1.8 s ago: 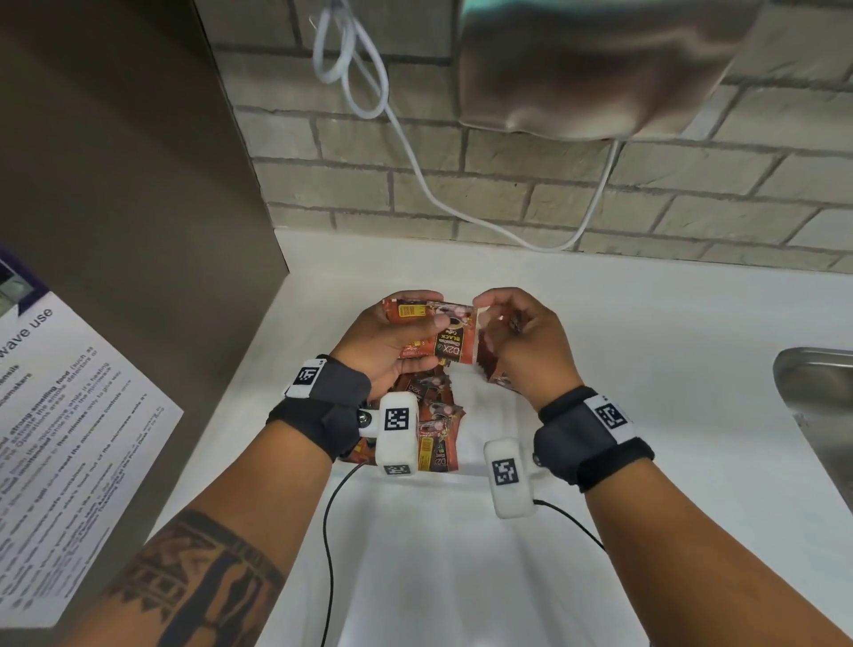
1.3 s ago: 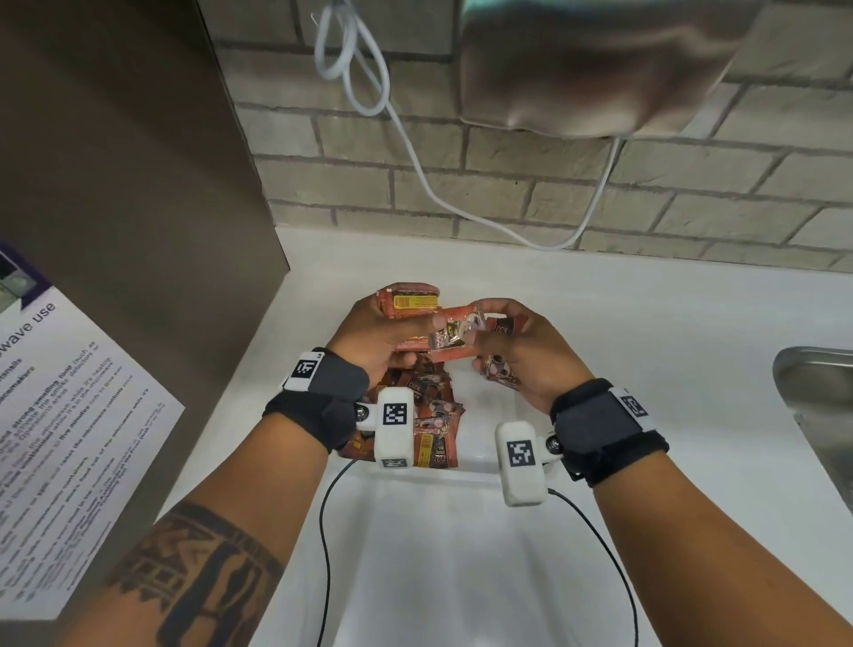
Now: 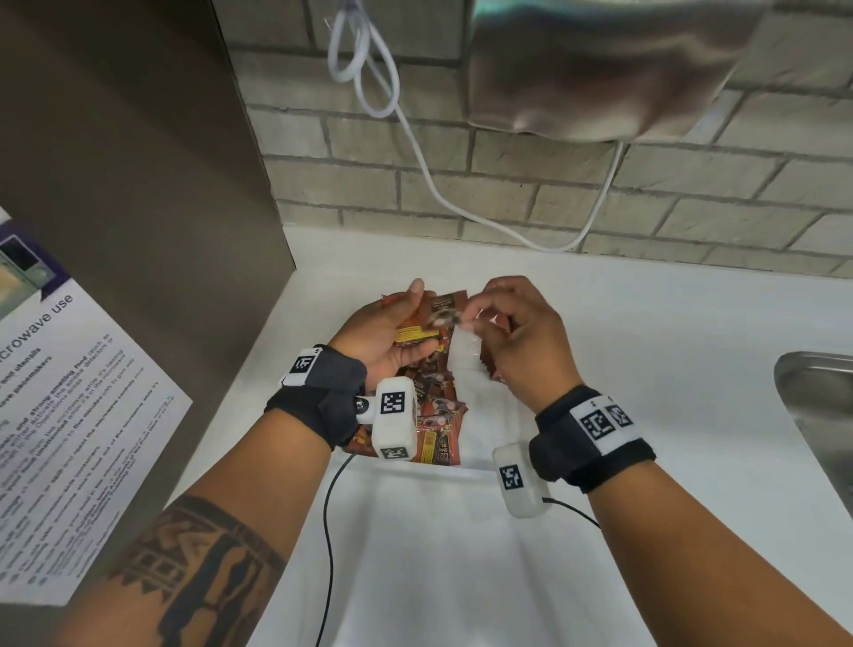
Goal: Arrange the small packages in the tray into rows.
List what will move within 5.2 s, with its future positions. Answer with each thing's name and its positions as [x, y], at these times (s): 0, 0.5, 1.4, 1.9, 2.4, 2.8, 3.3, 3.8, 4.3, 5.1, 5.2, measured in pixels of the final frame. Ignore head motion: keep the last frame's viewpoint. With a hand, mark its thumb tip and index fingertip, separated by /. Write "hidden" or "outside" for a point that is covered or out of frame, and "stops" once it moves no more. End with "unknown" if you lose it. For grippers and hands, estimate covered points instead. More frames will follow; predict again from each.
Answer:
small bunch of orange coffee sachets: [421, 324] [419, 314] [429, 323] [429, 327] [425, 323] [435, 319] [433, 320] [438, 316] [434, 322] [422, 335] [432, 339]
stack of orange coffee sachets: [493, 347] [491, 349] [504, 349] [506, 355] [507, 350] [509, 337] [510, 344] [509, 331] [506, 346] [509, 348] [498, 338]
left hand: [423, 284]/[437, 299] [452, 310]/[444, 289] [448, 328]/[447, 295] [444, 310]/[450, 295] [442, 321]/[446, 296] [438, 309]/[448, 287] [452, 312]/[454, 291] [444, 314]/[446, 291] [440, 299]/[443, 296] [440, 309]/[441, 309] [455, 316]/[457, 316]
right hand: [469, 322]/[466, 318] [454, 363]/[441, 322] [471, 326]/[472, 305] [490, 314]/[490, 316] [480, 291]/[487, 299] [492, 308]/[503, 291] [482, 308]/[493, 286] [503, 307]/[506, 270] [473, 316]/[470, 306] [468, 324]/[472, 304] [462, 338]/[462, 303]

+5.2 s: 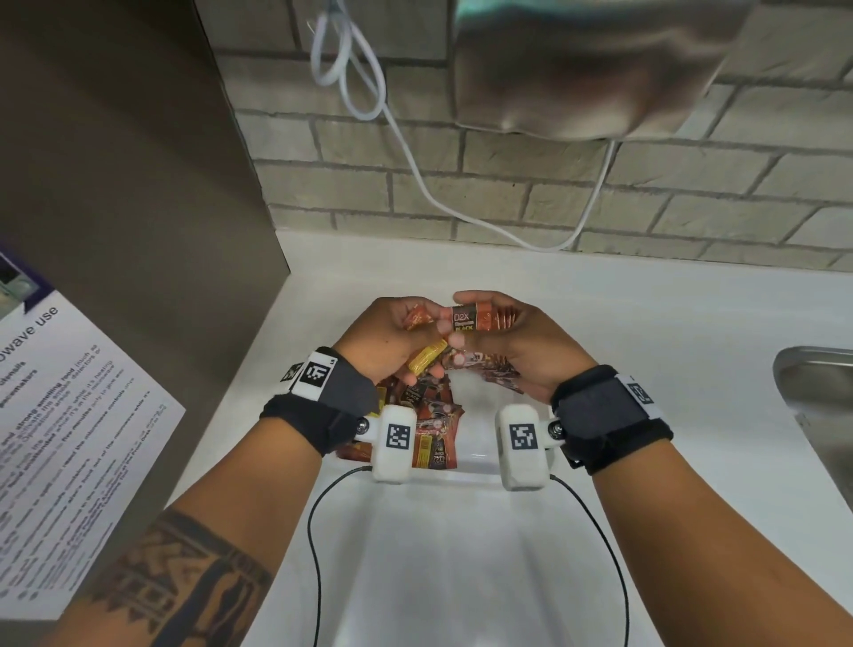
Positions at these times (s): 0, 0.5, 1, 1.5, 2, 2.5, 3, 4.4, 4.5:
small bunch of orange coffee sachets: [424, 343] [437, 332] [451, 322] hidden hidden hidden hidden hidden hidden
stack of orange coffee sachets: [490, 340] [487, 338] [495, 338] [487, 358] [489, 352] [492, 360] [492, 354] [506, 344] [507, 347]
left hand: [447, 320]/[449, 319] [454, 300]/[471, 302] [442, 321]/[431, 298] [474, 332]/[483, 313] [490, 387]/[512, 307] [503, 387]/[526, 313] [496, 377]/[522, 310] [517, 372]/[521, 313] [518, 370]/[520, 316]
right hand: [454, 341]/[454, 305] [472, 297]/[462, 298] [466, 321]/[468, 290] [455, 348]/[440, 351] [470, 329]/[460, 323] [465, 343]/[455, 333] [483, 342]/[478, 341] [517, 323]/[514, 309] [518, 323]/[515, 313]

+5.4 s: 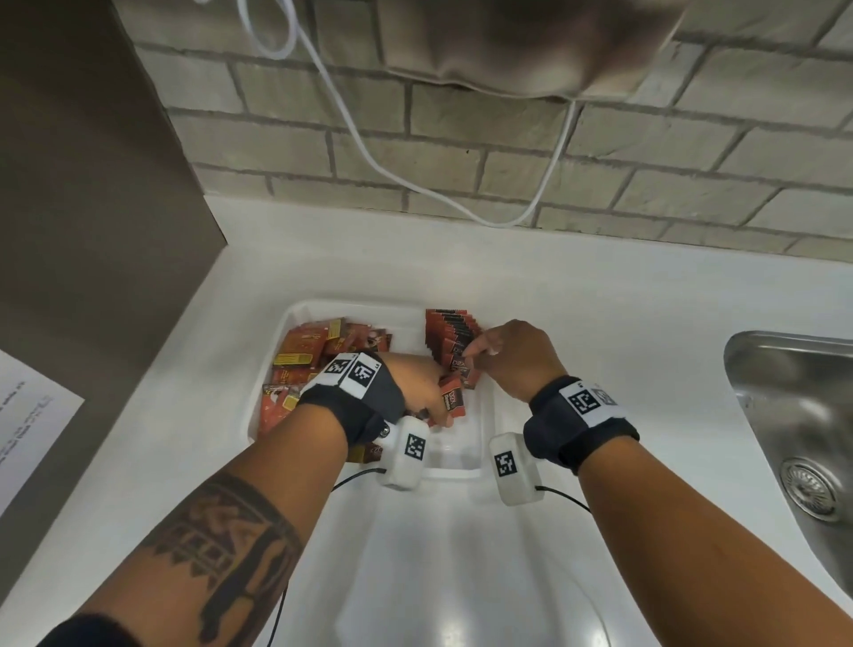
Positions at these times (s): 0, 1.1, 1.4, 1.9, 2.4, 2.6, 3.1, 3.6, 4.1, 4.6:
stack of orange coffee sachets: [450, 395] [452, 389] [454, 387] [453, 392] [440, 379] [434, 379] [429, 371] [406, 370] [431, 410] [438, 406]
orange coffee sachet: hidden hidden hidden hidden [448, 368] [444, 356] [443, 352] [466, 356] [456, 361] [457, 359]
left hand: [449, 426]/[443, 414] [457, 413]/[452, 403] [462, 413]/[454, 400] [461, 418]/[454, 408] [453, 404]/[454, 395] [464, 381]/[469, 368] [460, 387]/[465, 345] [423, 391]/[420, 367] [456, 418]/[439, 424] [465, 411]/[444, 422]
right hand: [478, 360]/[467, 362] [471, 357]/[470, 347] [482, 359]/[475, 349] [489, 350]/[478, 345] [465, 355]/[473, 351] [461, 363]/[465, 356] [455, 353]/[460, 349] [484, 335]/[479, 339] [473, 353]/[461, 359] [474, 357]/[463, 351]

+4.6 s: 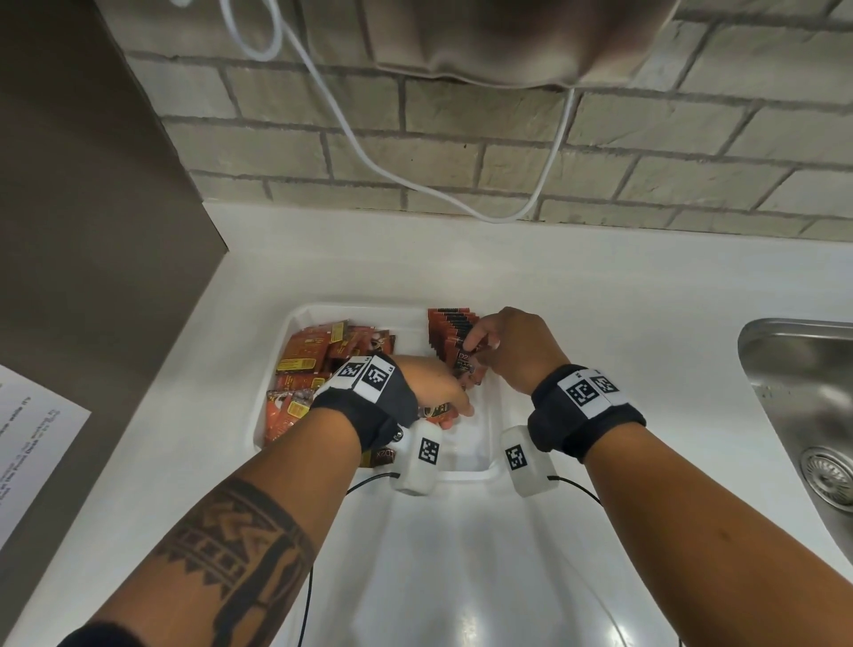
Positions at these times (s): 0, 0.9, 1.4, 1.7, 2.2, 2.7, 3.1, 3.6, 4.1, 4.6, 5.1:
stack of orange coffee sachets: [444, 407] [441, 397] [433, 371] [411, 357] [443, 418] [448, 413] [448, 415] [448, 409] [438, 376] [395, 374] [419, 394]
orange coffee sachet: hidden hidden hidden hidden hidden hidden hidden hidden [448, 364] [478, 357] [475, 432]
left hand: [472, 411]/[451, 423] [479, 415]/[465, 399] [463, 400]/[465, 368] [439, 387]/[427, 376] [466, 422]/[453, 420] [475, 415]/[456, 413] [476, 417]/[457, 416] [462, 418]/[456, 412] [460, 398]/[474, 364] [427, 358]/[418, 372] [449, 390]/[439, 398]
right hand: [479, 356]/[468, 350] [460, 382]/[463, 369] [471, 354]/[472, 355] [489, 336]/[483, 343] [483, 359]/[471, 370] [483, 360]/[474, 353] [484, 367]/[477, 359] [490, 357]/[483, 354] [468, 361]/[475, 353] [492, 348]/[493, 345] [483, 427]/[484, 425]

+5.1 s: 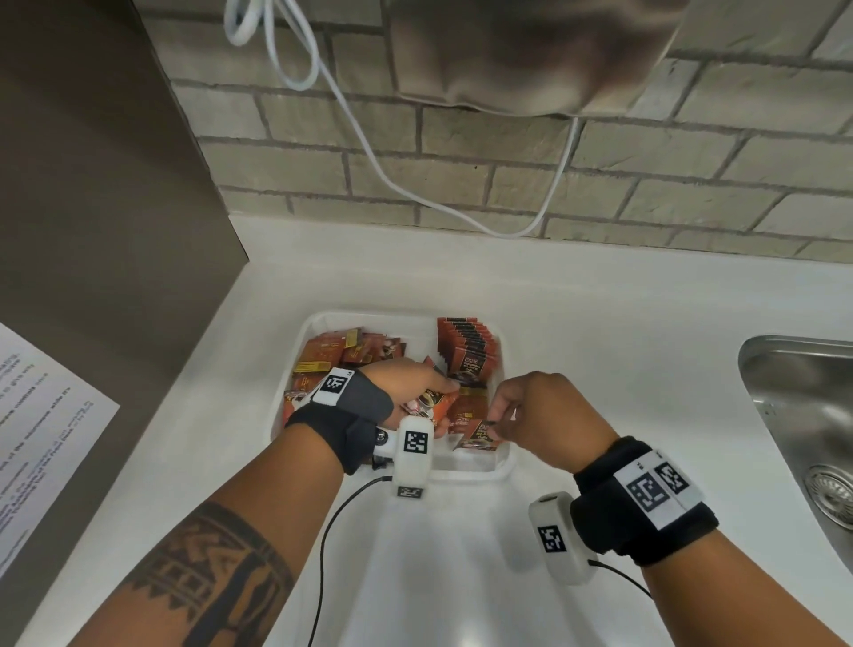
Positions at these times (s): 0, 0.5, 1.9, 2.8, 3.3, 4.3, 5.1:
stack of orange coffee sachets: [429, 398] [430, 391] [461, 407] [460, 416] stops
orange coffee sachet: [482, 434] [471, 418] [475, 372] hidden hidden hidden hidden
left hand: [458, 393]/[448, 402] [450, 376]/[448, 388] [479, 408]/[465, 418] [482, 405]/[466, 415] [484, 406]/[466, 416] [491, 403]/[480, 409] [481, 412]/[462, 424]
right hand: [491, 429]/[492, 427] [487, 414]/[480, 420] [488, 363]/[479, 342] [476, 340]/[457, 319] [485, 328]/[471, 313] [493, 370]/[489, 344] [493, 372]/[493, 354]

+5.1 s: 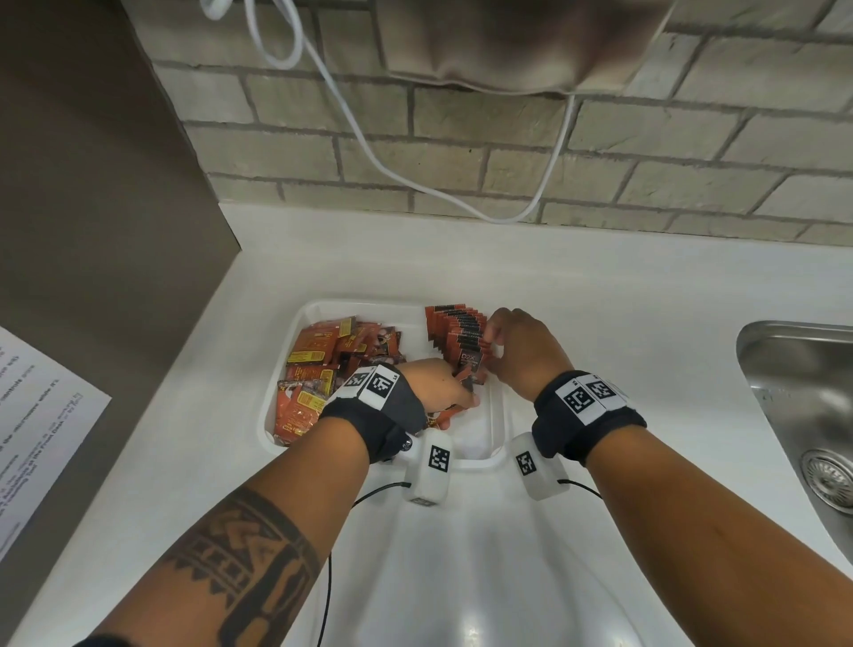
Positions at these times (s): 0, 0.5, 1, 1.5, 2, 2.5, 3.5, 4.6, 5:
stack of orange coffee sachets: [450, 407] [451, 407] [450, 411] [450, 404] [449, 403] [454, 380] [456, 406] [452, 394] [454, 368]
left hand: [476, 400]/[457, 413] [480, 397]/[464, 407] [473, 404]/[463, 412] [475, 401]/[467, 404] [476, 391]/[471, 399] [480, 384]/[478, 376] [477, 419]/[446, 422] [466, 411]/[466, 412] [485, 386]/[485, 373]
right hand: [488, 360]/[488, 342] [487, 359]/[490, 342] [487, 362]/[491, 341] [488, 361]/[489, 345] [487, 363]/[489, 344] [471, 358]/[480, 344] [481, 355]/[472, 360] [493, 350]/[490, 354] [476, 364]/[480, 359]

